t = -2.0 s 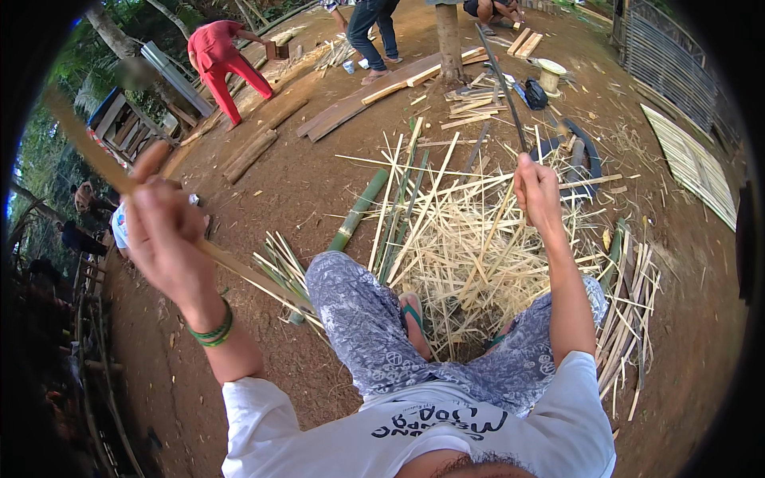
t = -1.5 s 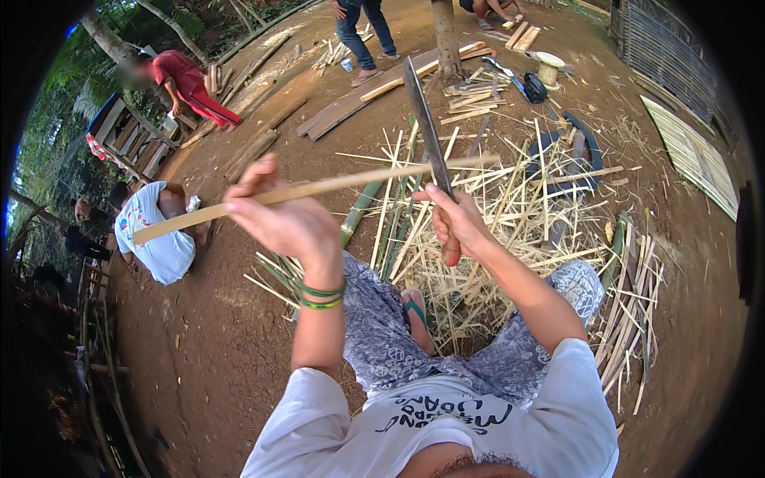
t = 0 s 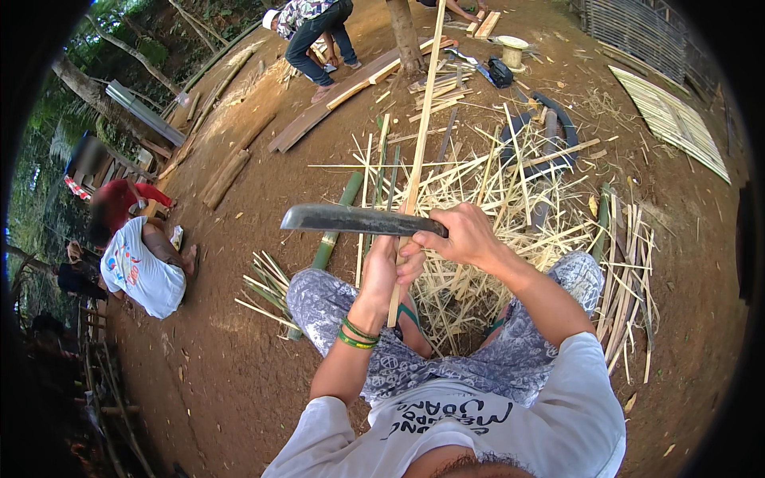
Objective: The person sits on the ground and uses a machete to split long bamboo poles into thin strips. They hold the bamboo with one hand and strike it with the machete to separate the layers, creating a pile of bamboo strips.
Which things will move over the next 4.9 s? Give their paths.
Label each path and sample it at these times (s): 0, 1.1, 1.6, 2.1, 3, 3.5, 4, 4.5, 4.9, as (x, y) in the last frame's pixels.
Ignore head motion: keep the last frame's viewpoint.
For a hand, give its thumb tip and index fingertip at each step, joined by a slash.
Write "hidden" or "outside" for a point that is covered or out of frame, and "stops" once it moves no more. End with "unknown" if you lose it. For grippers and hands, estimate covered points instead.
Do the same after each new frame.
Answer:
machete: (377, 222) (391, 227) (474, 94) (465, 120) (386, 222) (385, 238) (503, 110) (446, 121) (426, 148)
long bamboo strip: (417, 167) (423, 177) (436, 245) (432, 210) (410, 187) (411, 191) (437, 245) (425, 251) (434, 254)
left hand: (383, 218)/(417, 217) (422, 261)/(420, 229) (408, 305)/(418, 277) (416, 274)/(425, 252) (347, 195)/(410, 192) (340, 208)/(408, 198) (390, 335)/(399, 300) (392, 322)/(404, 296) (431, 267)/(437, 245)
right hand: (413, 236)/(439, 233) (427, 231)/(460, 213) (500, 128)/(514, 147) (493, 139)/(516, 130) (431, 248)/(457, 253) (421, 254)/(455, 240) (534, 134)/(547, 147) (487, 150)/(508, 152) (466, 174)/(483, 173)

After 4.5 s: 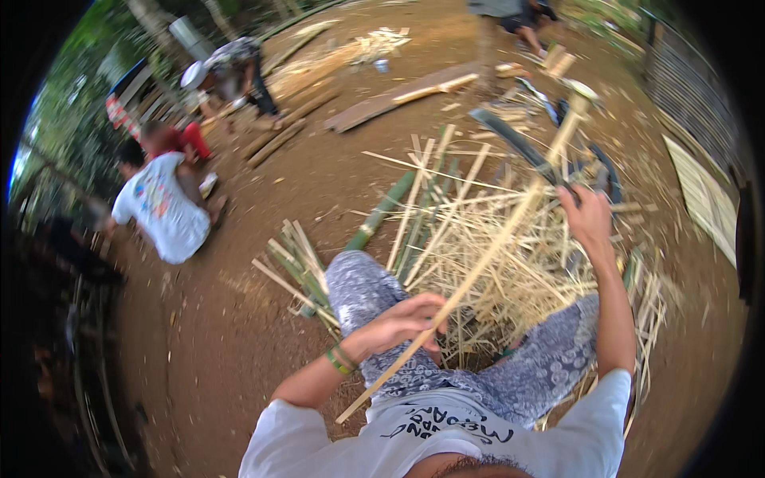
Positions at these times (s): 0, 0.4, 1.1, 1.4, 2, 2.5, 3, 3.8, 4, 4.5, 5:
machete: (526, 152) (502, 170) (493, 188) (459, 213) (521, 117) (500, 173) (478, 231) (551, 124) (545, 117) (434, 240) (437, 249)
long bamboo strip: (480, 265) (490, 270) (480, 258) (462, 261) (459, 286) (463, 274) (458, 265) (471, 271) (467, 272) (465, 224) (471, 221)
left hand: (433, 324)/(448, 302) (485, 282)/(493, 262) (483, 256)/(492, 228) (480, 251)/(482, 210) (465, 288)/(472, 252) (463, 281)/(466, 248) (446, 303)/(452, 274) (451, 293)/(468, 295) (448, 288)/(468, 286) (417, 211)/(468, 213) (416, 219)/(465, 217)
right hand: (557, 189)/(571, 196) (534, 206)/(546, 209) (526, 219)/(542, 219) (492, 243)/(514, 238) (550, 160)/(549, 164) (533, 209)/(543, 213) (511, 245)/(532, 237) (531, 151)/(533, 160) (529, 143)/(532, 156) (464, 272)/(494, 267) (468, 274)/(502, 261)

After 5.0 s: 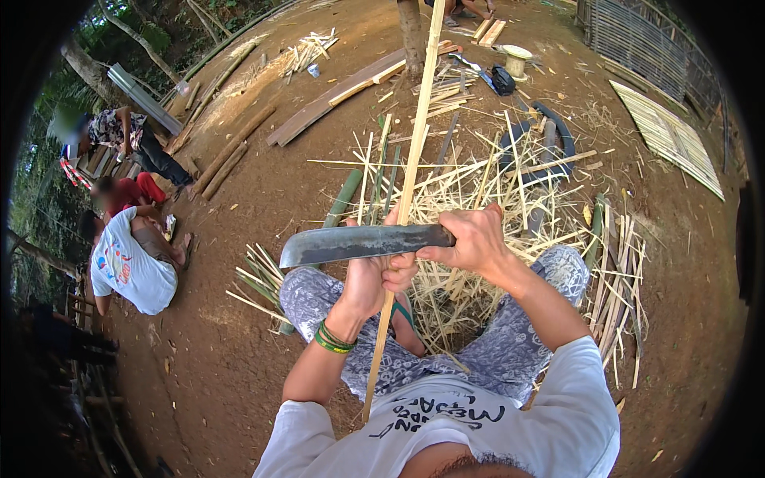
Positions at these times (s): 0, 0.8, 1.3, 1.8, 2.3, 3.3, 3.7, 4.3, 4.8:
machete: (380, 241) (462, 122) (408, 202) (365, 255) (369, 222) (472, 64) (419, 95) (436, 131) (491, 106)
long bamboo strip: (405, 206) (414, 251) (395, 224) (406, 220) (412, 217) (443, 231) (431, 222) (418, 215) (407, 237)
left hand: (346, 218)/(400, 204) (388, 289)/(408, 273) (386, 226)/(400, 225) (397, 209)/(404, 186) (406, 219)/(410, 193) (407, 305)/(416, 271) (408, 283)/(417, 254) (401, 284)/(402, 260) (404, 274)/(408, 251)
right hand: (415, 259)/(450, 238) (495, 154)/(509, 161) (444, 237)/(443, 240) (405, 278)/(429, 266) (407, 250)/(433, 240) (494, 114)/(494, 118) (453, 131)/(471, 134) (471, 162)/(493, 152) (485, 139)/(478, 164)

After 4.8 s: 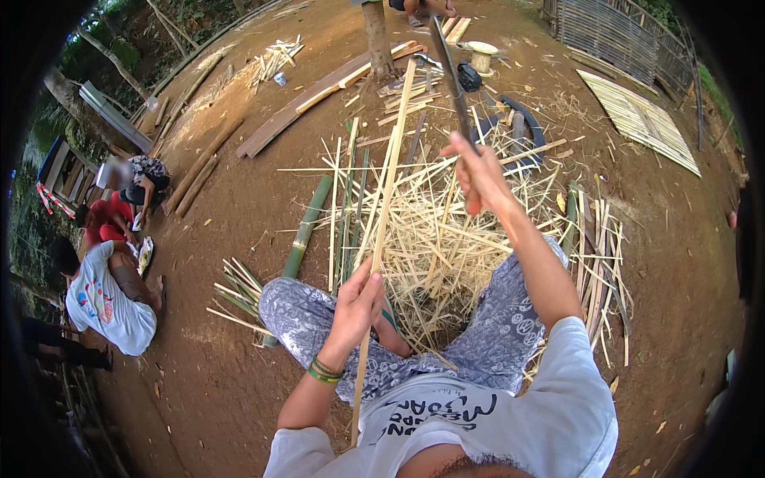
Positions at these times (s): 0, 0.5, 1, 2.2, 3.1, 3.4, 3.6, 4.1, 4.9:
machete: (457, 102) (455, 75) (349, 214) (390, 142) (455, 153) (405, 257) (417, 255) (414, 241) (339, 259)
long bamboo strip: (380, 239) (395, 228) (378, 224) (404, 219) (392, 292) (384, 312) (370, 319) (364, 302) (372, 259)
left hand: (380, 276)/(383, 253) (370, 282)/(375, 255) (365, 247)/(374, 221) (388, 311)/(386, 277) (373, 326)/(385, 310) (375, 319)/(391, 314) (367, 305)/(388, 307) (257, 369)/(337, 350) (256, 285)/(327, 290)
right hand: (453, 135)/(447, 161) (426, 103)/(430, 113) (392, 243)/(395, 230) (428, 166)/(433, 162) (455, 185)/(454, 204) (412, 294)/(416, 303) (401, 290)/(401, 303) (384, 273)/(386, 285) (390, 310)/(386, 334)

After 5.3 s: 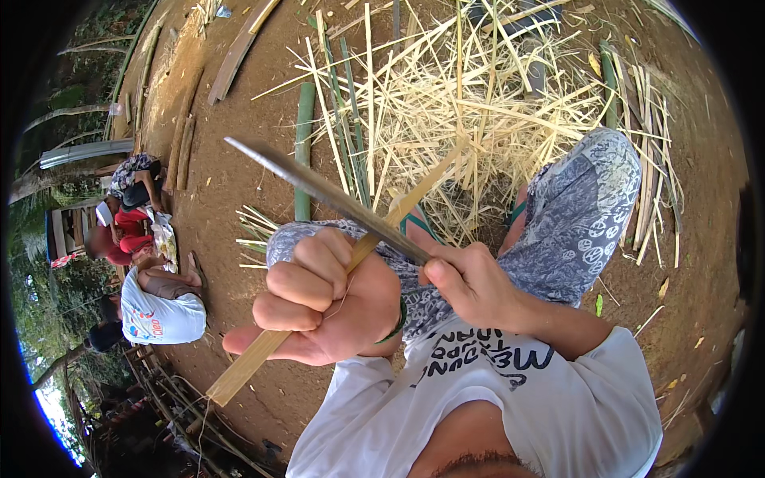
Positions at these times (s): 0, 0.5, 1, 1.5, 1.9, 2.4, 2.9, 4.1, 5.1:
machete: (341, 203) (356, 187) (364, 181) (370, 184) (405, 156) (415, 132) (406, 140) (392, 135) (434, 133)
long bamboo strip: (365, 245) (373, 241) (368, 241) (343, 283) (325, 310) (340, 308) (349, 305) (407, 300) (344, 305)
left hand: (233, 350)/(319, 324) (238, 349)/(322, 321) (246, 343)/(331, 321) (259, 344)/(346, 321) (272, 332)/(362, 311) (281, 314)/(378, 300) (292, 309)/(385, 296) (318, 304)/(408, 286) (289, 314)/(386, 298)
right hand: (424, 260)/(432, 278) (429, 244)/(430, 272) (431, 250)/(432, 273) (439, 247)/(432, 275) (454, 221)/(444, 261) (470, 236)/(457, 254) (472, 230)/(468, 271) (473, 211)/(472, 245) (476, 188)/(468, 223)

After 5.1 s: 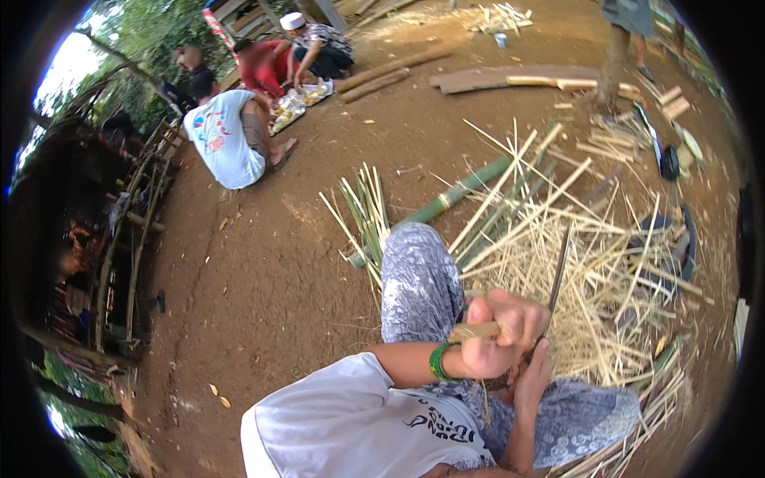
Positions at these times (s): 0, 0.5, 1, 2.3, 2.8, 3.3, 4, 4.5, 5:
machete: (555, 287) (512, 273) (535, 288) (529, 289) (628, 271) (637, 182) (648, 199) (538, 261) (583, 236)
long bamboo strip: (484, 330) (523, 318) (529, 324) (528, 318) (548, 296) (600, 243) (603, 272) (603, 246) (608, 266)
left hand: (457, 302)/(497, 349) (421, 282)/(475, 334) (423, 297)/(477, 346) (419, 288)/(472, 336) (383, 285)/(439, 289) (551, 287)/(569, 278) (531, 327)/(552, 308) (536, 321)/(550, 284) (523, 336)/(550, 301)
right hand: (542, 340)/(513, 355) (522, 351)/(487, 361) (522, 338)/(493, 358) (523, 335)/(490, 349) (579, 282)/(571, 298) (606, 252)/(604, 261) (630, 266)/(625, 273) (563, 304)/(585, 295) (597, 292)/(604, 292)

